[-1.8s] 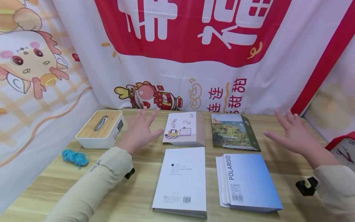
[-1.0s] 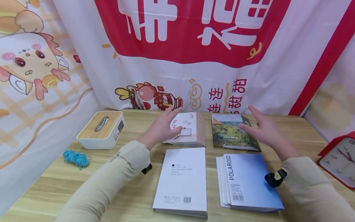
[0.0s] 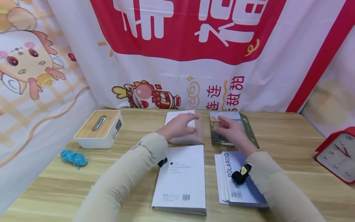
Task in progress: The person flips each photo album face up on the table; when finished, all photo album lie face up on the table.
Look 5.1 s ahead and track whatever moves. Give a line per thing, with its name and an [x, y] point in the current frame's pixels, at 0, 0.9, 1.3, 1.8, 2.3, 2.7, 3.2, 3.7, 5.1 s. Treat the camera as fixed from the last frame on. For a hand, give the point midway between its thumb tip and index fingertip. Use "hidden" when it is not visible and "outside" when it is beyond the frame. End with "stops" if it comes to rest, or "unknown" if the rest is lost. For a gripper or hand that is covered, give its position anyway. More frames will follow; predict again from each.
pink-spined illustrated photo album: [185, 128] [184, 126] [184, 125] [185, 125] [185, 123] [188, 122] [192, 119] stops
left hand: [195, 124] [196, 135] [196, 137] [195, 138] [195, 133] [196, 125] [195, 116] [190, 113] [194, 121]
right hand: [213, 121] [199, 137] [199, 138] [198, 138] [199, 134] [202, 126] [202, 117] [199, 113] [197, 122]

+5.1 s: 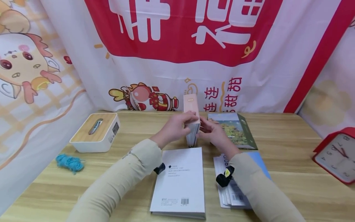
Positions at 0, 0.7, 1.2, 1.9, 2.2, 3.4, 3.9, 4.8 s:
pink-spined illustrated photo album: [191, 120] [187, 120] [187, 120] [185, 120] [185, 121] [188, 128] [188, 128] [185, 129]
left hand: [191, 123] [194, 123] [193, 123] [182, 119] [180, 119] [171, 139] [170, 139] [176, 131]
right hand: [195, 124] [190, 127] [190, 130] [192, 130] [194, 129] [189, 142] [188, 142] [206, 130]

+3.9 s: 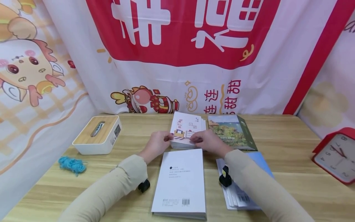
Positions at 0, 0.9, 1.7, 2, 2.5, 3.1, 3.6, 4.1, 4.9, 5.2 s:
green landscape photo album: [231, 132] [231, 132] [231, 132] [231, 132] [231, 132] [231, 130] [231, 130] [230, 130] [233, 126] [234, 125]
left hand: [170, 140] [176, 132] [219, 128] [232, 129] [247, 135] [245, 145] [243, 146] [243, 146] [247, 136] [247, 130]
right hand: [189, 143] [206, 131] [249, 129] [256, 133] [254, 140] [251, 143] [250, 143] [248, 143] [253, 132] [254, 127]

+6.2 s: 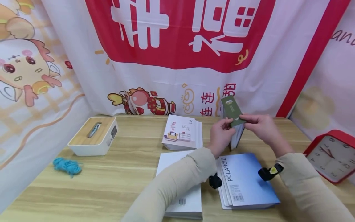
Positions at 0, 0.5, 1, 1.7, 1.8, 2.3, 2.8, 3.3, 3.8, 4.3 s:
green landscape photo album: [234, 121] [232, 123] [233, 123] [233, 124] [233, 124] [233, 124] [233, 124] [235, 129] [236, 131] [235, 132]
left hand: [231, 124] [228, 126] [234, 126] [240, 125] [239, 125] [239, 125] [236, 123] [231, 128] [226, 133] [226, 139]
right hand: [238, 119] [236, 123] [236, 123] [233, 134] [233, 135] [234, 135] [239, 134] [243, 136] [243, 137] [242, 140]

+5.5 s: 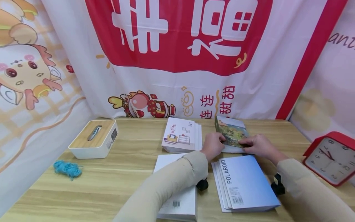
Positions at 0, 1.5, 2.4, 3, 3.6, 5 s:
left hand: [222, 144] [195, 162] [193, 198] [192, 204] [192, 197] [196, 195]
right hand: [237, 145] [215, 161] [193, 196] [191, 197] [194, 199] [196, 190]

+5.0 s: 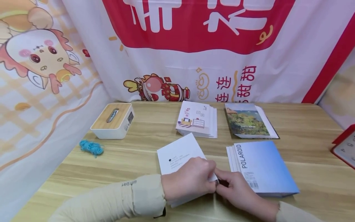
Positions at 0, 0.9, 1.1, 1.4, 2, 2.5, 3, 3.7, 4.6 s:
white photo album: [185, 166] [193, 160] [196, 158] [201, 155] [206, 150] [202, 150] [200, 151] [196, 149] [201, 156]
left hand: [208, 180] [208, 171] [209, 167] [208, 166] [196, 167] [191, 166] [191, 166] [205, 162] [182, 162]
right hand: [208, 175] [214, 164] [213, 163] [215, 164] [209, 167] [209, 156] [202, 161] [203, 166] [212, 169]

